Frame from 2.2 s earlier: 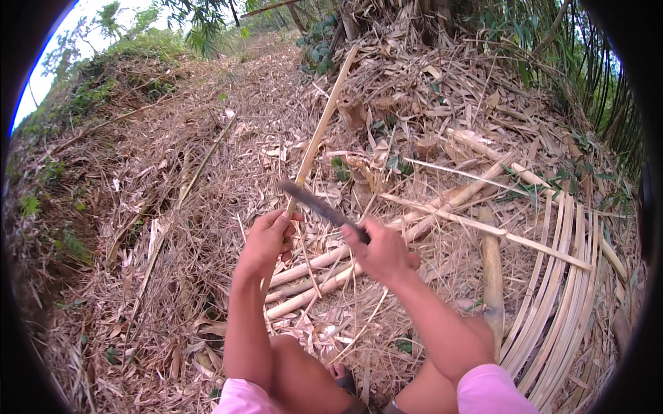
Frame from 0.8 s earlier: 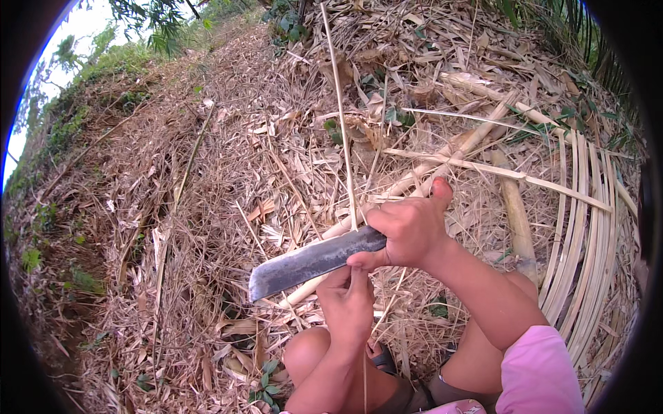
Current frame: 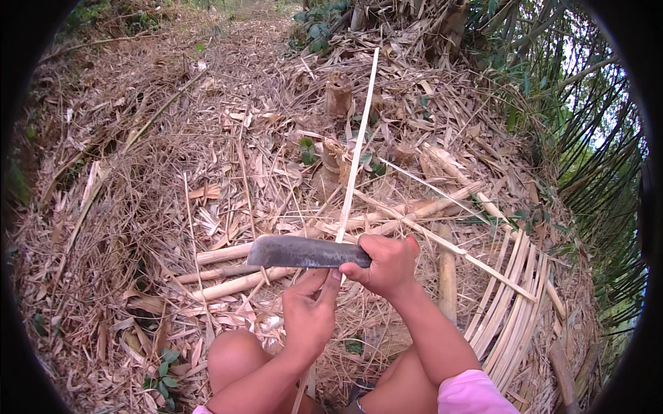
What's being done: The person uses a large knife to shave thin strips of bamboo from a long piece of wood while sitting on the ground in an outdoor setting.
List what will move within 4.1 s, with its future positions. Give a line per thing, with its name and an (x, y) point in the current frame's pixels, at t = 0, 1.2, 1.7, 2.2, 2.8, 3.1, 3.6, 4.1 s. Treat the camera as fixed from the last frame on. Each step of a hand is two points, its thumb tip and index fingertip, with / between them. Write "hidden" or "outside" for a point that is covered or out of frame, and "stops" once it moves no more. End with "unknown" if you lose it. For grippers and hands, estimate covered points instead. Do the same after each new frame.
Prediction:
large knife with reddish handle: (326, 254) (318, 266) (329, 255) (348, 233) (403, 179) (373, 196) (336, 247) (335, 257)
long flat bamboo strip: (341, 233) (340, 246) (342, 241) (340, 248) (359, 258) (347, 241) (256, 180) (204, 161)
left hand: (335, 278)/(338, 278) (338, 277)/(337, 273) (336, 279)/(336, 271) (338, 277)/(337, 269) (341, 293)/(341, 284) (338, 272)/(348, 271) (255, 206)/(270, 202) (222, 192)/(231, 182)
right hand: (334, 272)/(369, 259) (334, 269)/(369, 259) (340, 267)/(375, 255) (353, 253)/(386, 247) (396, 201)/(406, 221) (379, 209)/(382, 234) (314, 285)/(326, 293) (317, 302)/(337, 293)

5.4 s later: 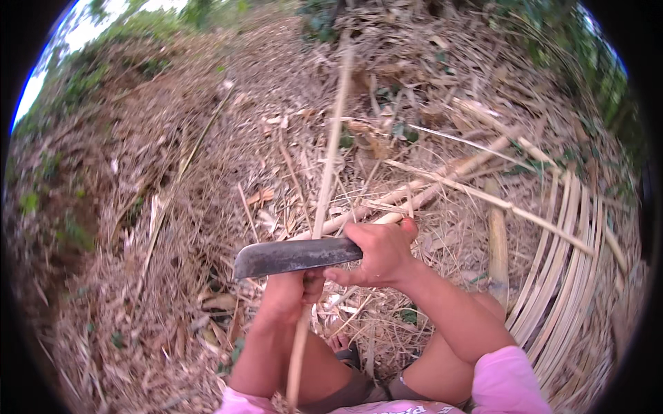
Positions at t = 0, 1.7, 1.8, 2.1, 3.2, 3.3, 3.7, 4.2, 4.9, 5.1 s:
large knife with reddish handle: (316, 254) (390, 156) (388, 152) (393, 124) (339, 305) (337, 305) (343, 278) (394, 188) (374, 237) (413, 181)
long flat bamboo strip: (315, 238) (368, 272) (367, 266) (367, 274) (354, 283) (351, 283) (348, 287) (354, 294) (354, 298) (363, 304)
left hand: (307, 247)/(317, 258) (354, 287)/(355, 309) (357, 291)/(357, 314) (351, 300)/(353, 318) (349, 301)/(352, 315) (344, 302)/(349, 317) (342, 296)/(344, 318) (346, 304)/(344, 332) (344, 319)/(349, 342) (351, 323)/(359, 341)
right hand: (327, 271)/(357, 243) (384, 179)/(412, 186) (393, 165)/(420, 178) (399, 132)/(420, 146) (350, 316)/(378, 285) (349, 316)/(374, 284) (352, 293)/(383, 267) (396, 206)/(418, 215) (380, 246)/(405, 240) (416, 190)/(435, 201)

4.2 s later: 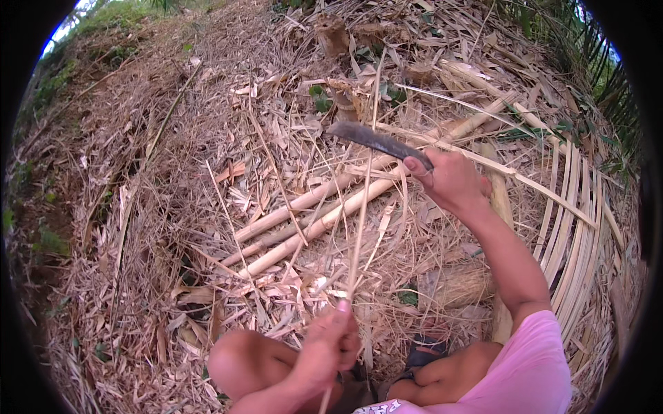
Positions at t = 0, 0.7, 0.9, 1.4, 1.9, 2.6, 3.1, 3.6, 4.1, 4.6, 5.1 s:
large knife with reddish handle: (392, 147) (369, 209) (410, 142) (379, 182) (391, 156) (348, 142) (453, 135) (390, 197) (369, 145) (430, 125) (324, 219)
long flat bamboo strip: (351, 285) (349, 288) (361, 295) (352, 297) (350, 296) (322, 254) (320, 235) (302, 194) (297, 187) (371, 231) (348, 203)
left hand: (341, 300)/(342, 335) (339, 316)/(348, 344) (349, 321)/(360, 342) (345, 316)/(351, 342) (343, 322)/(345, 349) (315, 282)/(316, 310) (313, 259)/(316, 289) (298, 198)/(314, 235) (294, 184)/(311, 207) (363, 230)/(381, 251) (340, 221)/(352, 234)
right hand: (398, 169)/(421, 181) (378, 220)/(405, 212) (415, 151)/(436, 165) (385, 191)/(409, 194) (395, 167)/(417, 178) (348, 146)/(375, 163) (440, 139)/(457, 163) (376, 200)/(365, 205) (336, 161)/(336, 171) (391, 142)/(396, 158) (339, 234)/(376, 221)

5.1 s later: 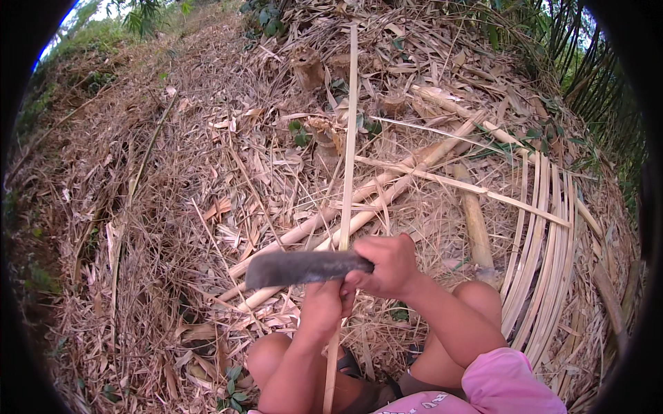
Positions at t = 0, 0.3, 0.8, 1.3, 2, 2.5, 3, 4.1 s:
large knife with reddish handle: (326, 266) (318, 278) (325, 272) (363, 185) (438, 150) (499, 149) (351, 203) (348, 229)
long flat bamboo strip: (343, 248) (336, 253) (339, 255) (347, 273) (369, 304) (395, 348) (331, 273) (333, 278)
left hand: (338, 264)/(349, 273) (331, 274)/(341, 275) (343, 280)/(344, 284) (342, 283)/(353, 301) (358, 323)/(364, 339) (349, 398)/(357, 404) (321, 280)/(339, 290) (324, 281)/(341, 296)
right hand: (342, 279)/(368, 261) (332, 291)/(361, 268) (335, 285)/(365, 257) (380, 205)/(404, 217) (435, 160)/(444, 176) (500, 143)/(491, 170) (372, 224)/(388, 228) (361, 248)/(388, 240)

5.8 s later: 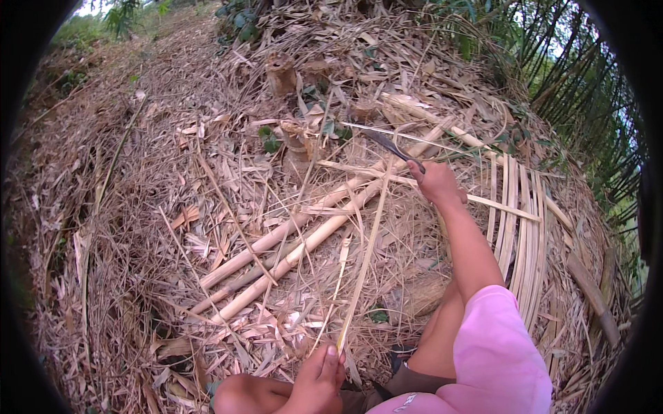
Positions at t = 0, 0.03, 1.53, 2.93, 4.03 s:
large knife with reddish handle: (402, 154) (403, 153) (322, 250) (313, 304) (427, 154)
long flat bamboo strip: (347, 326) (348, 326) (329, 281) (327, 288) (371, 338)
left hand: (334, 349)/(342, 363) (333, 353)/(341, 366) (326, 291)/(341, 311) (321, 300)/(337, 316) (355, 371)/(358, 380)
right hand: (410, 160)/(425, 179) (410, 160)/(426, 179) (343, 247)/(365, 237) (331, 289)/(358, 260) (420, 157)/(428, 178)

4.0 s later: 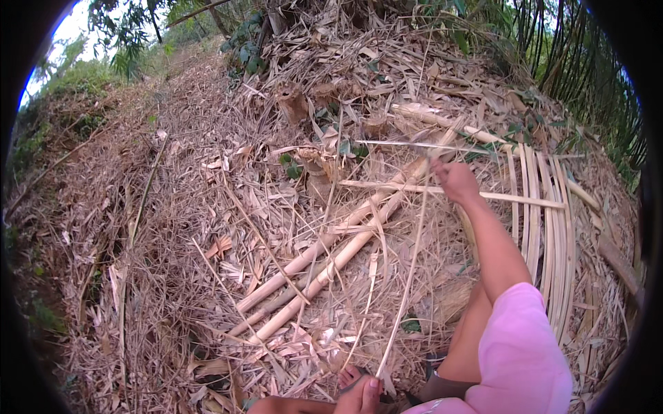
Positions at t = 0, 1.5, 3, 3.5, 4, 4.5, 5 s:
large knife with reddish handle: (435, 160) (325, 301) (353, 277) (396, 181) (439, 139) (427, 240) (399, 248)
long flat bamboo strip: (390, 347) (331, 287) (351, 306) (367, 327) (396, 342) (344, 305) (323, 290)
left hand: (373, 379)/(379, 388) (336, 311)/(349, 326) (352, 324)/(365, 336) (360, 348)/(372, 358) (385, 367)/(387, 383) (340, 315)/(356, 321) (319, 306)/(338, 309)
right hand: (427, 166)/(441, 184) (341, 311)/(366, 277) (362, 265)/(386, 243) (380, 188)/(398, 197) (439, 142)/(446, 169) (427, 255)/(445, 246) (386, 221)/(383, 233)

